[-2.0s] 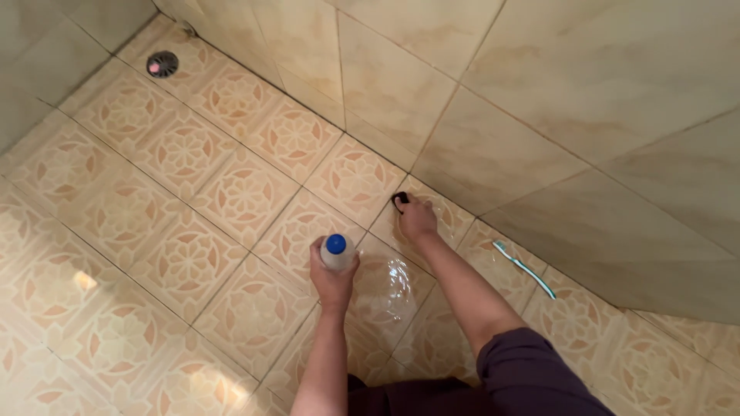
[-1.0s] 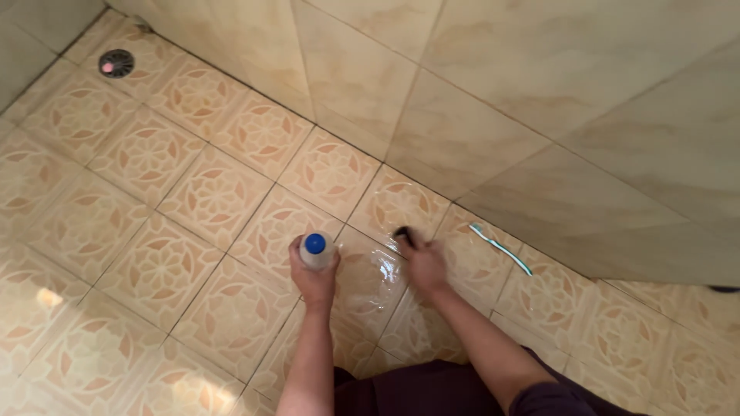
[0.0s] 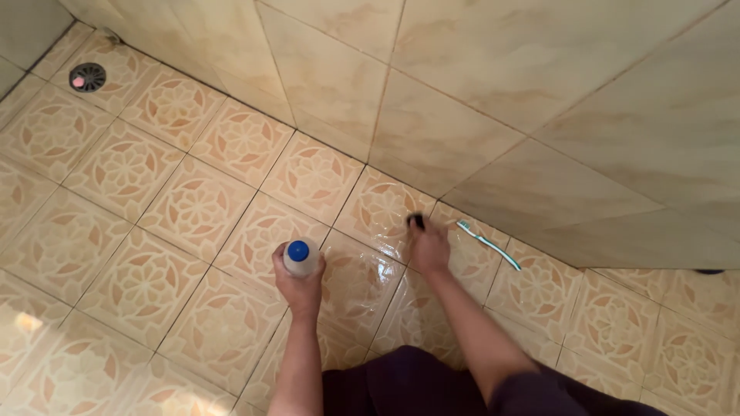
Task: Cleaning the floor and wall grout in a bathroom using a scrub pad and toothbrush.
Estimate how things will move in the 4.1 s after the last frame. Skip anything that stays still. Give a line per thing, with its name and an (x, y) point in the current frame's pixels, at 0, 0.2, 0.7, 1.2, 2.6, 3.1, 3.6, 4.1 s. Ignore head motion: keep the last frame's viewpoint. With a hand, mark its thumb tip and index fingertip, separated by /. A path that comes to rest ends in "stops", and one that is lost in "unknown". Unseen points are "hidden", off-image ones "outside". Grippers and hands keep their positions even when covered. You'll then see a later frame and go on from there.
clear plastic bottle with blue cap: (301, 259) (300, 260) (300, 261) (296, 264) (309, 263) (350, 260) (376, 258) (395, 252)
black scrub brush: (416, 223) (419, 200) (410, 203) (417, 199) (463, 228) (411, 231) (478, 232) (500, 256)
left hand: (322, 254)/(289, 244) (321, 255)/(288, 245) (320, 255)/(288, 244) (318, 258)/(285, 247) (329, 259)/(297, 247) (370, 262)/(341, 242) (395, 266)/(368, 240) (415, 259)/(389, 233)
right hand: (418, 235)/(410, 219) (424, 217)/(415, 201) (414, 217)/(405, 200) (425, 212)/(410, 197) (463, 249)/(456, 228) (415, 248)/(402, 231) (475, 235)/(471, 227) (496, 271)/(493, 252)

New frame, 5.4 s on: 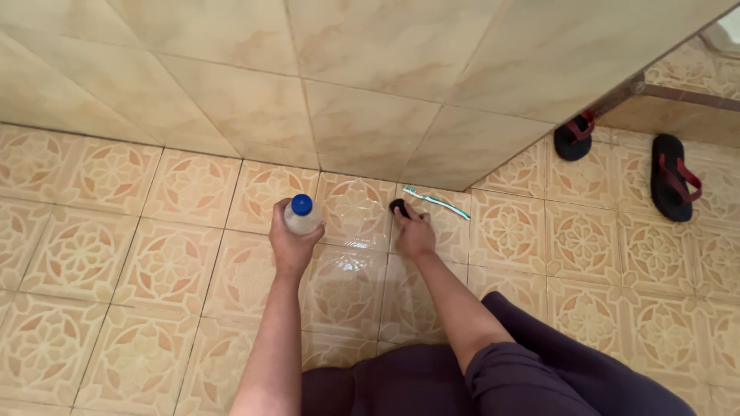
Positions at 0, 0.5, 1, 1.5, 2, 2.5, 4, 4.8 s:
clear plastic bottle with blue cap: (302, 217) (311, 217) (303, 209) (304, 215) (300, 215) (296, 217) (339, 253) (313, 217)
black scrub brush: (400, 210) (476, 210) (426, 209) (409, 195) (429, 199) (402, 192) (430, 211) (357, 111)
left hand: (324, 222)/(293, 201) (334, 223)/(304, 202) (326, 213)/(293, 194) (326, 219)/(295, 200) (322, 220)/(292, 200) (317, 223)/(288, 202) (358, 228)/(329, 233) (337, 214)/(305, 188)
right hand: (405, 231)/(394, 209) (470, 223)/(475, 204) (430, 225)/(420, 210) (421, 212)/(405, 199) (441, 212)/(426, 199) (409, 204)/(398, 193) (428, 227)/(426, 208) (365, 131)/(347, 115)

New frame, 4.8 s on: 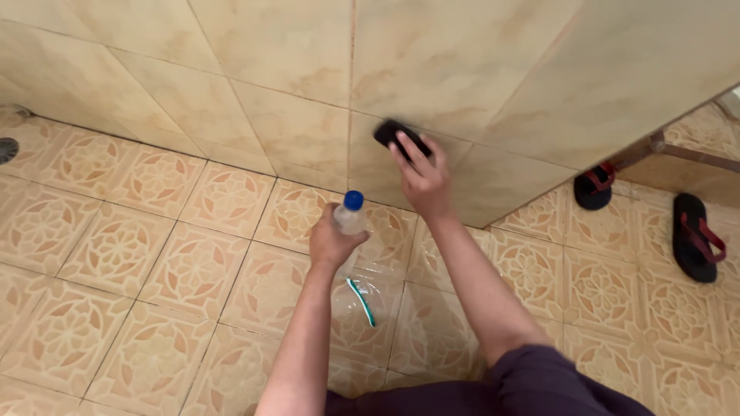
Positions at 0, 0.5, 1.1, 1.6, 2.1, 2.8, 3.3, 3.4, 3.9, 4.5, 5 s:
clear plastic bottle with blue cap: (346, 235) (314, 234) (309, 229) (303, 225) (306, 223) (307, 227) (317, 211) (315, 213) (321, 217) (338, 214) (350, 217)
black scrub brush: (401, 141) (362, 169) (375, 188) (371, 201) (333, 193) (350, 149) (355, 148) (354, 127) (374, 149) (414, 191) (447, 219)
left hand: (368, 234)/(340, 207) (334, 231)/(305, 207) (329, 230)/(301, 206) (325, 226)/(294, 203) (327, 225)/(296, 203) (328, 228)/(299, 205) (338, 213)/(311, 188) (338, 215)/(309, 190) (340, 222)/(312, 197) (358, 219)/(332, 193) (370, 221)/(344, 194)
right hand: (407, 160)/(393, 144) (373, 188)/(359, 172) (384, 202)/(371, 186) (383, 223)/(378, 213) (341, 215)/(334, 200) (354, 168)/(345, 156) (364, 167)/(349, 151) (358, 144)/(345, 131) (383, 167)/(370, 153) (423, 206)/(413, 197) (453, 236)/(439, 219)

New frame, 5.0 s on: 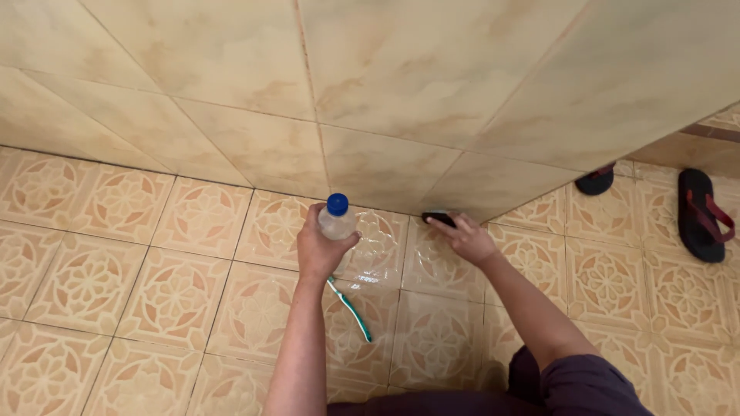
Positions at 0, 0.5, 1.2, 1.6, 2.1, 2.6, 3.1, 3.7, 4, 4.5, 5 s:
clear plastic bottle with blue cap: (338, 231) (364, 232) (362, 241) (351, 243) (355, 241) (393, 231) (403, 242) (385, 249) (390, 252) stops
black scrub brush: (439, 218) (472, 183) (446, 222) (453, 226) (475, 224) (465, 217) (479, 224) (480, 217) (475, 222) (485, 220) (475, 221)
left hand: (359, 234)/(329, 207) (386, 235)/(356, 206) (385, 246)/(352, 215) (374, 248)/(341, 218) (379, 245)/(345, 216) (414, 240)/(387, 207) (423, 250)/(397, 216) (409, 254)/(378, 224) (415, 258)/(384, 227) (410, 259)/(378, 227) (413, 263)/(384, 232)
right hand: (447, 236)/(431, 219) (472, 198)/(465, 193) (454, 246)/(444, 237) (457, 246)/(447, 234) (474, 241)/(462, 225) (470, 234)/(455, 220) (480, 217)/(501, 226) (484, 212)/(493, 218) (476, 218)/(494, 226) (485, 213)/(505, 223) (478, 216)/(493, 225)

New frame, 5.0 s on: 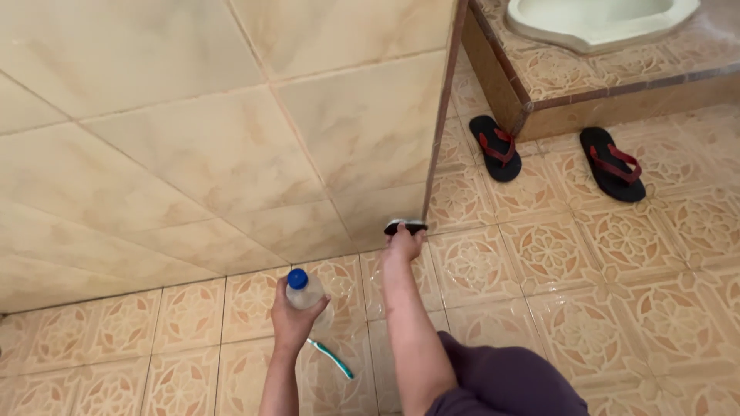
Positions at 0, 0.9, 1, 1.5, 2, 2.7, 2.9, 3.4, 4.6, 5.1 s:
clear plastic bottle with blue cap: (305, 296) (305, 291) (304, 291) (302, 293) (282, 304) (214, 317) (205, 324) (205, 336) outside outside
black scrub brush: (406, 228) (354, 213) (352, 221) (360, 219) (351, 214) (169, 244) (207, 268) (148, 276) (177, 372) (148, 411)
left hand: (328, 295)/(296, 278) (327, 291)/(295, 272) (326, 291)/(293, 274) (325, 292)/(291, 273) (303, 302)/(268, 285) (234, 308)/(196, 304) (227, 315)/(188, 312) (225, 328)/(188, 324) outside outside
right hand: (404, 223)/(426, 224) (367, 207)/(363, 205) (367, 215)/(364, 211) (375, 210)/(371, 209) (347, 214)/(379, 200) (236, 235)/(219, 228) (267, 260)/(252, 253) (236, 254)/(217, 249) (222, 346)/(232, 347) (196, 389)/(201, 375)

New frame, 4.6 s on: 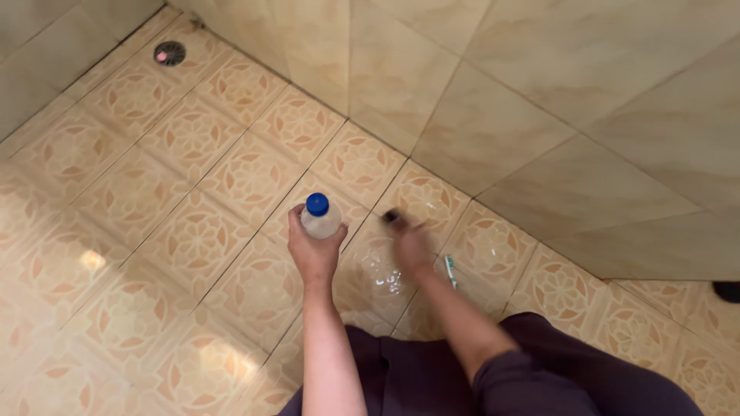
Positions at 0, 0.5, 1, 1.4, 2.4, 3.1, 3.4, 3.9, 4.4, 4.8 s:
clear plastic bottle with blue cap: (320, 223) (308, 219) (314, 218) (327, 219) (345, 218) (329, 217) (341, 218) (367, 216) (362, 213) (375, 220)
black scrub brush: (394, 220) (346, 228) (340, 238) (444, 203) (359, 259) (390, 216) (391, 208) (391, 208) (391, 208) hidden
teal and white toothbrush: (453, 281) (453, 281) (453, 281) (453, 281) (453, 281) (453, 281) (454, 282) (456, 284) (391, 251) hidden
left hand: (345, 223)/(307, 207) (330, 222)/(293, 205) (334, 223)/(301, 202) (349, 225)/(315, 203) (364, 223)/(334, 197) (347, 223)/(316, 198) (358, 227)/(331, 202) (384, 230)/(358, 204) (384, 223)/(350, 196) (400, 226)/(370, 190)
right hand: (395, 221)/(392, 226) (349, 234)/(352, 226) (345, 245)/(339, 230) (441, 215)/(446, 207) (360, 268)/(355, 258) (397, 230)/(394, 211) (433, 226)/(441, 220) (446, 269)/(453, 260) (396, 252)/(394, 244) (372, 237)/(377, 215)

